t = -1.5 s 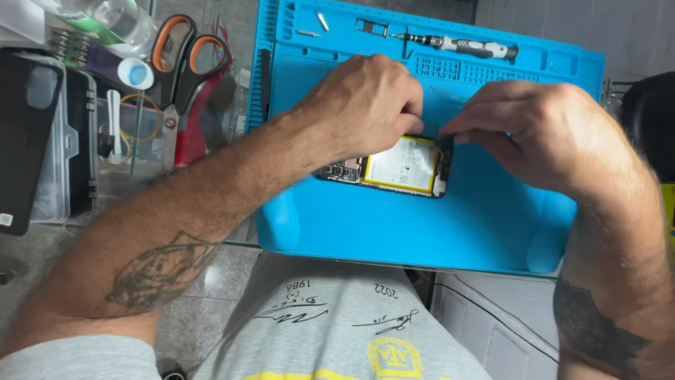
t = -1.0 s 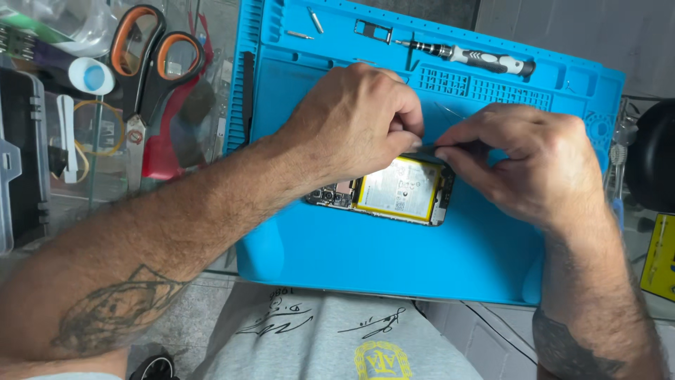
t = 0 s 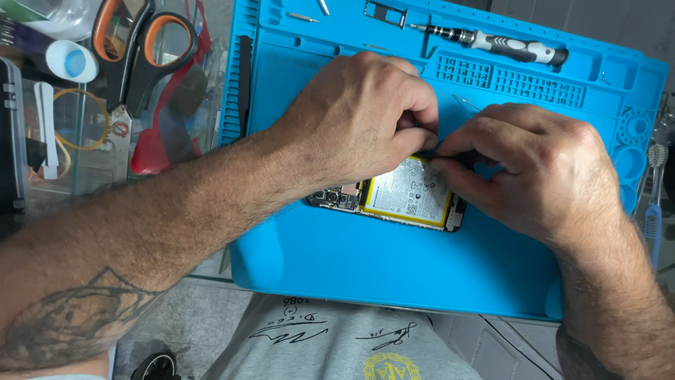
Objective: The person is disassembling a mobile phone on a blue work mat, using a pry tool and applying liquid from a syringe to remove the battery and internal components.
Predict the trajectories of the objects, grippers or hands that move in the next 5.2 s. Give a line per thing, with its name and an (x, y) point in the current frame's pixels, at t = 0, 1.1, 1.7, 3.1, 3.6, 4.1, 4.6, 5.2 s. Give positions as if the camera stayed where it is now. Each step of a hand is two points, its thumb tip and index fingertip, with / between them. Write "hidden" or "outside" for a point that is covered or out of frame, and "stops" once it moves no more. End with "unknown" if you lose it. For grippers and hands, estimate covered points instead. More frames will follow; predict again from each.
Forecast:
thin dark metal pry tool: (428, 154) outside (440, 82) (428, 163) (429, 143) (434, 119) (417, 110) (423, 111)
clear syringe with green needle hub: hidden hidden (542, 122) (629, 196) (593, 157) (608, 93) (574, 68) (564, 67)
left hand: (431, 136)/(418, 142) outside/(447, 13) (454, 85)/(442, 76) (426, 172)/(422, 166) (424, 141)/(426, 138) (428, 119)/(421, 121) (412, 113)/(409, 94) (412, 116)/(403, 90)
right hand: (438, 160)/(447, 155) (506, 106)/(509, 101) (548, 145)/(560, 109) (660, 198)/outside (616, 160)/outside (653, 80)/outside (603, 55)/(664, 17) (586, 57)/(652, 11)

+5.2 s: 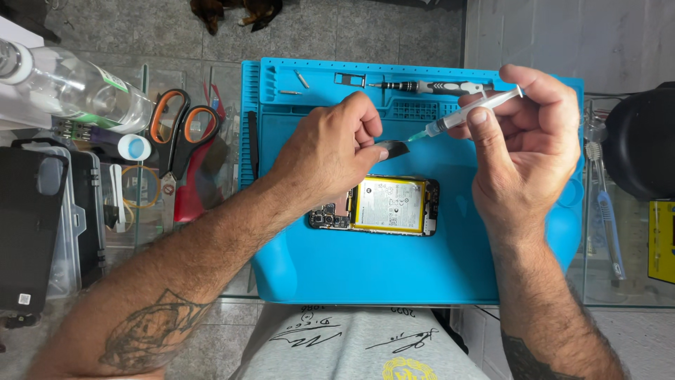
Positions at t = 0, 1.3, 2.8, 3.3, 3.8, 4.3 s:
clear syringe with green needle hub: (466, 114) (473, 118) (481, 122) (484, 121) stops
left hand: (383, 153)/(372, 136) (385, 152)/(372, 136) (384, 131)/(391, 151) (389, 135)/(395, 149) stops
right hand: (476, 108)/(509, 76) (478, 109)/(511, 81) (481, 118)/(512, 88) (485, 117)/(517, 87) (490, 107)/(521, 81) (489, 116)/(523, 88)

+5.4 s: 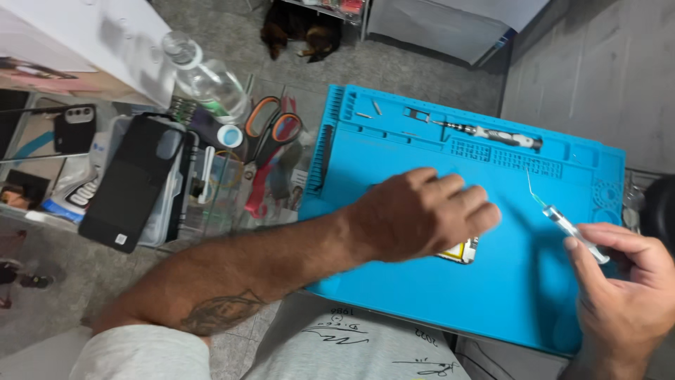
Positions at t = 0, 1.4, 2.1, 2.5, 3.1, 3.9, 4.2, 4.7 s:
thin dark metal pry tool: hidden (499, 225) (495, 155) (510, 176) (457, 201) (450, 202) stops
clear syringe with green needle hub: (570, 229) hidden (311, 131) stops
left hand: (484, 210)/(479, 210) (473, 224)/(458, 202) (483, 176)/(462, 157) (459, 207)/(447, 196) (452, 189)/(447, 189) (452, 190)/(445, 192) (415, 252)/(442, 190) (396, 249)/(427, 190)
right hand: (569, 235)/(594, 238) (343, 123)/(332, 112) (492, 162)/(494, 158) (523, 169)/(506, 174) (473, 203)/(472, 200) (459, 205)/(463, 199) (472, 202)/(464, 200) (467, 202)/(463, 199)

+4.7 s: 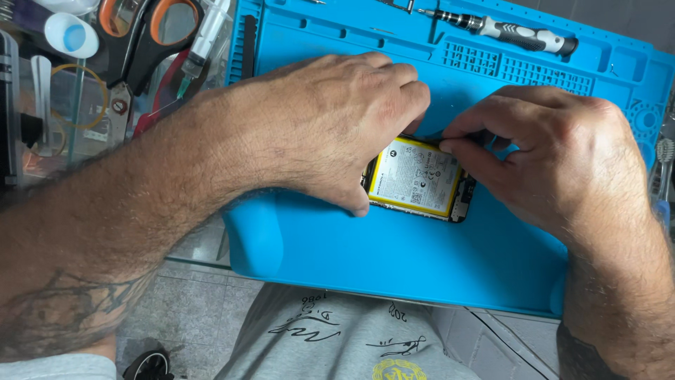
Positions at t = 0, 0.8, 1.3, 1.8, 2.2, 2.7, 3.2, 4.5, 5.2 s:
right hand: (458, 139)/(453, 136) (450, 147)/(449, 141) (458, 152)/(452, 142) (453, 143)/(460, 131) (453, 141)/(448, 138) (447, 147)/(449, 145) (447, 143)/(445, 141) (441, 143)/(447, 138) (437, 141)/(444, 137)

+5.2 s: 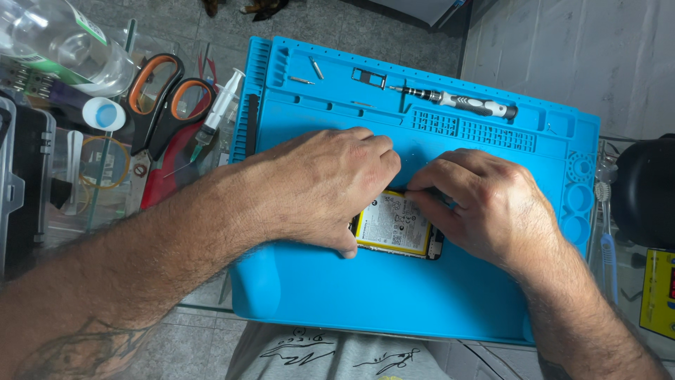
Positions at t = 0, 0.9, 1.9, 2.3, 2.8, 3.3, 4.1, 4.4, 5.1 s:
thin dark metal pry tool: (402, 191) (417, 190) (419, 189) (409, 194) (409, 194) (410, 193) (401, 193) stops
right hand: (411, 192)/(417, 190) (436, 184)/(421, 183) (430, 196)/(428, 187) (419, 200)/(422, 192) (423, 196)/(423, 195) (424, 197)/(427, 199) (416, 195)/(414, 193) stops

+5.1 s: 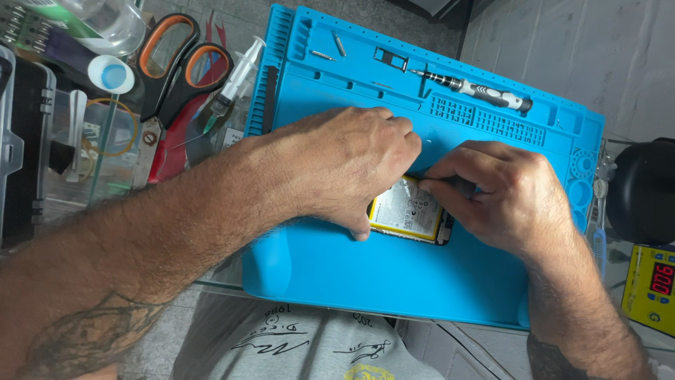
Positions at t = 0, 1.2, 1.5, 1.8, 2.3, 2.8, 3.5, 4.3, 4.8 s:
thin dark metal pry tool: (417, 178) (426, 177) (430, 174) (424, 175) (423, 172) (420, 173) (419, 175) (432, 171) (434, 173)
right hand: (428, 181)/(433, 181) (442, 178)/(438, 175) (446, 176)/(443, 171) (437, 178)/(439, 170) (430, 178)/(436, 169) (430, 176)/(434, 172) (428, 177)/(431, 172) (442, 175)/(443, 166) (445, 175)/(451, 176)

